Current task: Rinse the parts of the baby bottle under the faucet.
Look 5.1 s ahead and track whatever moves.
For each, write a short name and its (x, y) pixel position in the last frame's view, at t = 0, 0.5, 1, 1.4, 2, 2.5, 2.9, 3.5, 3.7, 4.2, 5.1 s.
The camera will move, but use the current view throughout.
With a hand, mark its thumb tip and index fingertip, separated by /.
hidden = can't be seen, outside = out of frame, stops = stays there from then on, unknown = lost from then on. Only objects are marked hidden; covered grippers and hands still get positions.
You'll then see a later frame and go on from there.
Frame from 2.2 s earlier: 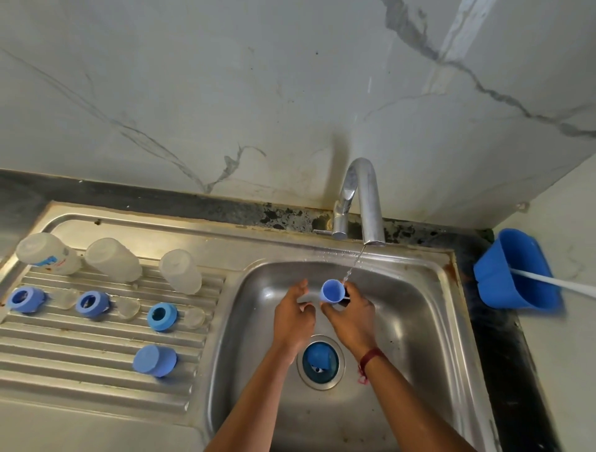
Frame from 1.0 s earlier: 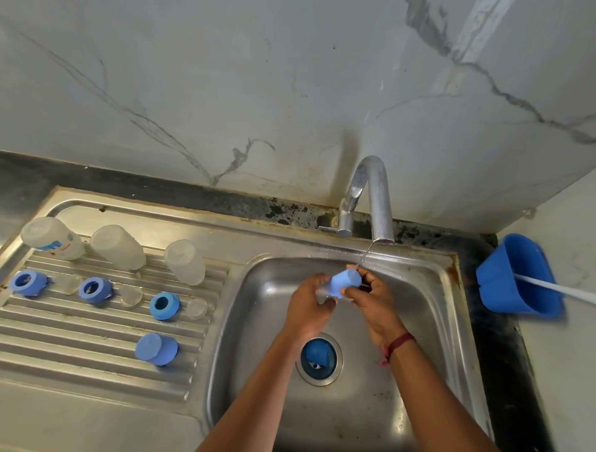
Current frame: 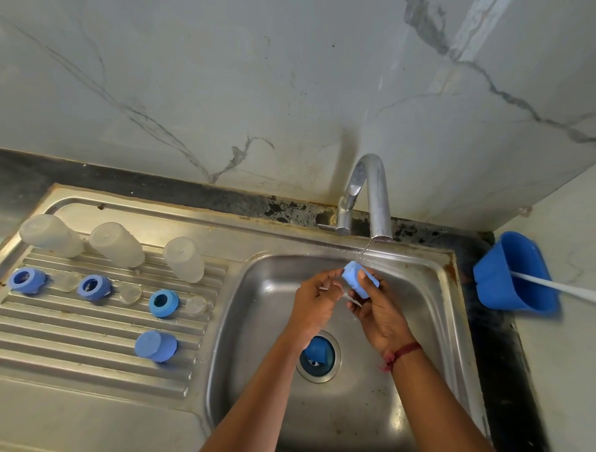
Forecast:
light blue bottle cap: (359, 279) (348, 281) (346, 283) (348, 306) (347, 334) (287, 362) (242, 346) (63, 343) (63, 337) (59, 335) (68, 336)
left hand: (341, 286)/(348, 273) (314, 296)/(320, 283) (309, 292)/(312, 274) (302, 314)/(309, 303) (289, 358)/(295, 341) (251, 385)/(258, 368) (148, 361)/(147, 348) (7, 314)/(6, 302) outside outside (142, 308)/(138, 299)
right hand: (357, 276)/(356, 268) (339, 296)/(344, 264) (332, 292)/(341, 271) (339, 320)/(356, 289) (341, 345)/(359, 317) (283, 373)/(293, 346) (240, 362)/(247, 329) (58, 363)/(48, 340) (59, 357)/(45, 349) (42, 348)/(53, 319) (165, 332)/(180, 306)

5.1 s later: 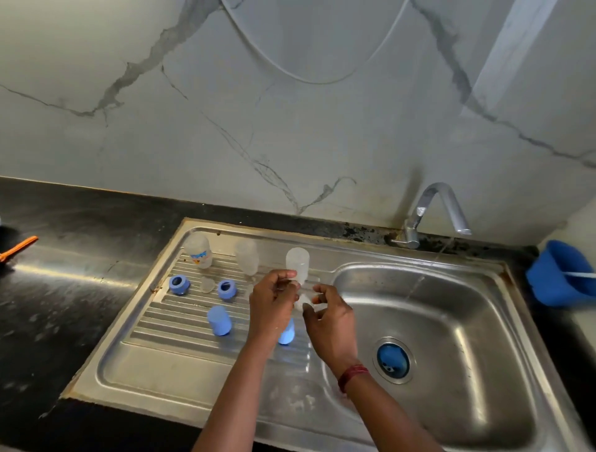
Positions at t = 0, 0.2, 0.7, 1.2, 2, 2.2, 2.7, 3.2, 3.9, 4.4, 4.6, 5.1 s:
dark blue domed bottle cap: (393, 358) (393, 358) (393, 358) (384, 354) (417, 288) (417, 285) (421, 283) (428, 288) (422, 284) (420, 289) (420, 287) (419, 279)
left hand: (293, 285)/(296, 276) (334, 301)/(340, 291) (382, 328)/(386, 323) (369, 333)/(372, 328) (392, 305)/(394, 298) (399, 293)/(405, 284) (395, 293)/(395, 282) (403, 298)/(406, 287) (426, 290)/(408, 271) (413, 277)/(409, 289) (403, 279)/(414, 293) (391, 285)/(395, 288)
right hand: (305, 305)/(313, 288) (351, 320)/(351, 310) (408, 360)/(401, 350) (391, 360)/(385, 344) (418, 294)/(423, 285) (411, 297)/(415, 274) (410, 294)/(421, 275) (430, 289)/(422, 285) (430, 271)/(417, 295) (415, 296)/(419, 280) (413, 294)/(418, 277) (407, 282)/(412, 271)

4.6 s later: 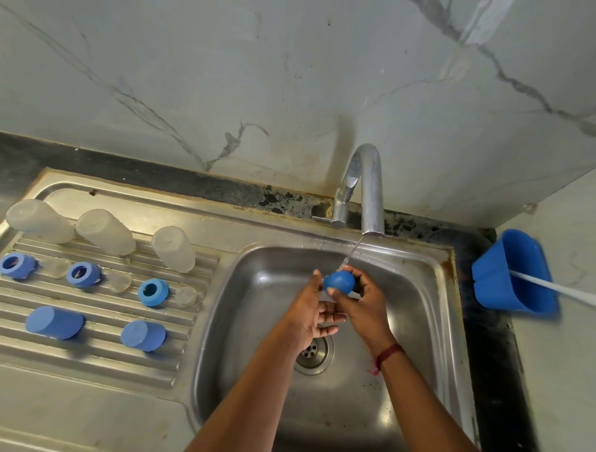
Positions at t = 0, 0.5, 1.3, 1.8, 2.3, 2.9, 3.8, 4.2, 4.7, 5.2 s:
dark blue domed bottle cap: (339, 283) (339, 274) (348, 275) (337, 267) (336, 321) (302, 340) outside outside outside outside
left hand: (320, 271)/(335, 287) (306, 277)/(313, 279) (337, 283)/(337, 264) (290, 293)/(290, 288) (292, 328)/(297, 320) (256, 339)/(258, 329) outside outside outside outside
right hand: (329, 292)/(340, 270) (322, 278)/(334, 261) (331, 283)/(350, 266) (334, 277)/(346, 251) (333, 330)/(341, 311) (296, 350)/(308, 329) outside outside outside outside

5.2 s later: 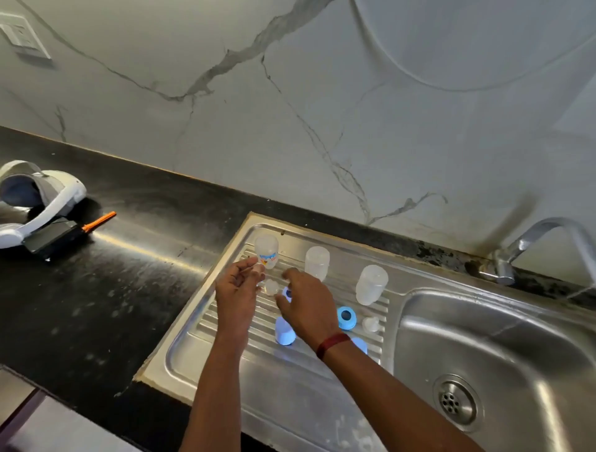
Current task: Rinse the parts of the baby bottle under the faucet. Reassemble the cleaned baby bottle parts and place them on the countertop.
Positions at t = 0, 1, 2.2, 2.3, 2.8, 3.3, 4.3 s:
chrome faucet handle: (488, 274) (488, 274) (479, 273) (483, 271) (501, 268) stops
left hand: (260, 267)/(260, 259) (514, 345)/(520, 336) (479, 293)/(479, 282) (481, 292)/(481, 282) (484, 292)/(484, 293) (482, 355)/(487, 354) (348, 322)/(353, 319)
right hand: (274, 289)/(279, 271) (518, 372)/(515, 361) (484, 276)/(475, 272) (481, 277)/(476, 274) (519, 281)/(521, 273) (498, 357)/(501, 376) (398, 362)/(393, 358)

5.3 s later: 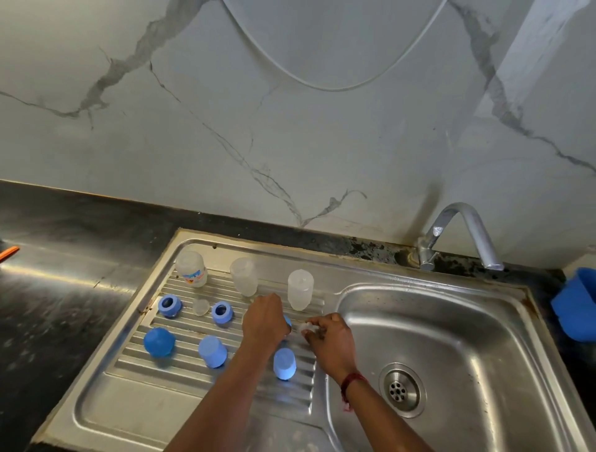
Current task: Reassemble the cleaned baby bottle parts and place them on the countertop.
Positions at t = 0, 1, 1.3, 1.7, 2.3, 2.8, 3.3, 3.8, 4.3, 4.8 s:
turquoise bottle collar ring: (287, 323) (324, 315) (325, 321) (330, 328) (337, 339) (336, 334) (338, 336) (335, 335) (341, 340) (334, 330)
clear bottle nipple: (308, 328) (348, 321) (349, 325) (339, 331) (337, 334) (336, 332) (337, 336) (334, 335) (340, 338) (336, 315)
left hand: (286, 325)/(277, 314) (315, 314)/(324, 310) (321, 318)/(329, 314) (321, 324)/(332, 320) (336, 332)/(341, 331) (339, 335)/(341, 325) (336, 337)/(342, 328) (334, 334)/(337, 325) (336, 338)/(342, 328) (323, 337)/(324, 323)
right hand: (305, 330)/(306, 322) (346, 335)/(352, 321) (354, 328)/(350, 322) (344, 327)/(341, 319) (341, 331)/(341, 326) (344, 326)/(340, 314) (347, 330)/(337, 323) (343, 330)/(334, 319) (347, 338)/(338, 328) (342, 336)/(342, 326)

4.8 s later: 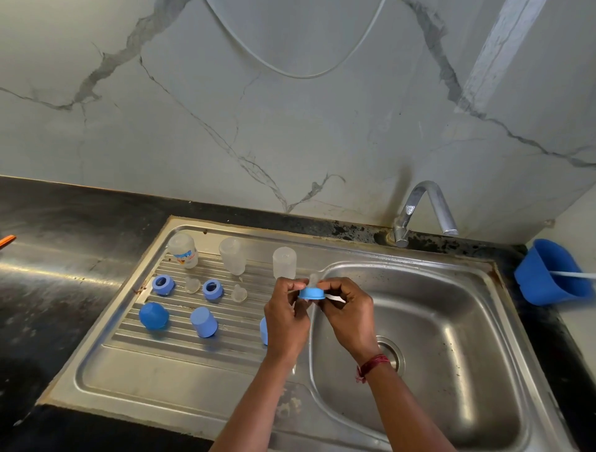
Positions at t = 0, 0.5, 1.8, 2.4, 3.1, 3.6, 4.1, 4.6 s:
turquoise bottle collar ring: (312, 294) (315, 285) (307, 292) (302, 295) (302, 290) (296, 293) stops
clear bottle nipple: (314, 281) (322, 276) (316, 290) (311, 293) (313, 286) (306, 290) stops
left hand: (303, 301)/(302, 285) (318, 295)/(304, 277) (314, 304)/(309, 282) (308, 298)/(304, 280) (307, 295)/(303, 273) (296, 298)/(295, 277) (291, 291)/(295, 278) (289, 292)/(294, 278)
right hand: (320, 299)/(318, 288) (317, 294)/(324, 284) (322, 281)/(312, 287) (308, 292)/(307, 286) (316, 286)/(313, 284) (308, 288)/(305, 283) (305, 292)/(300, 283) (304, 286)/(300, 279)

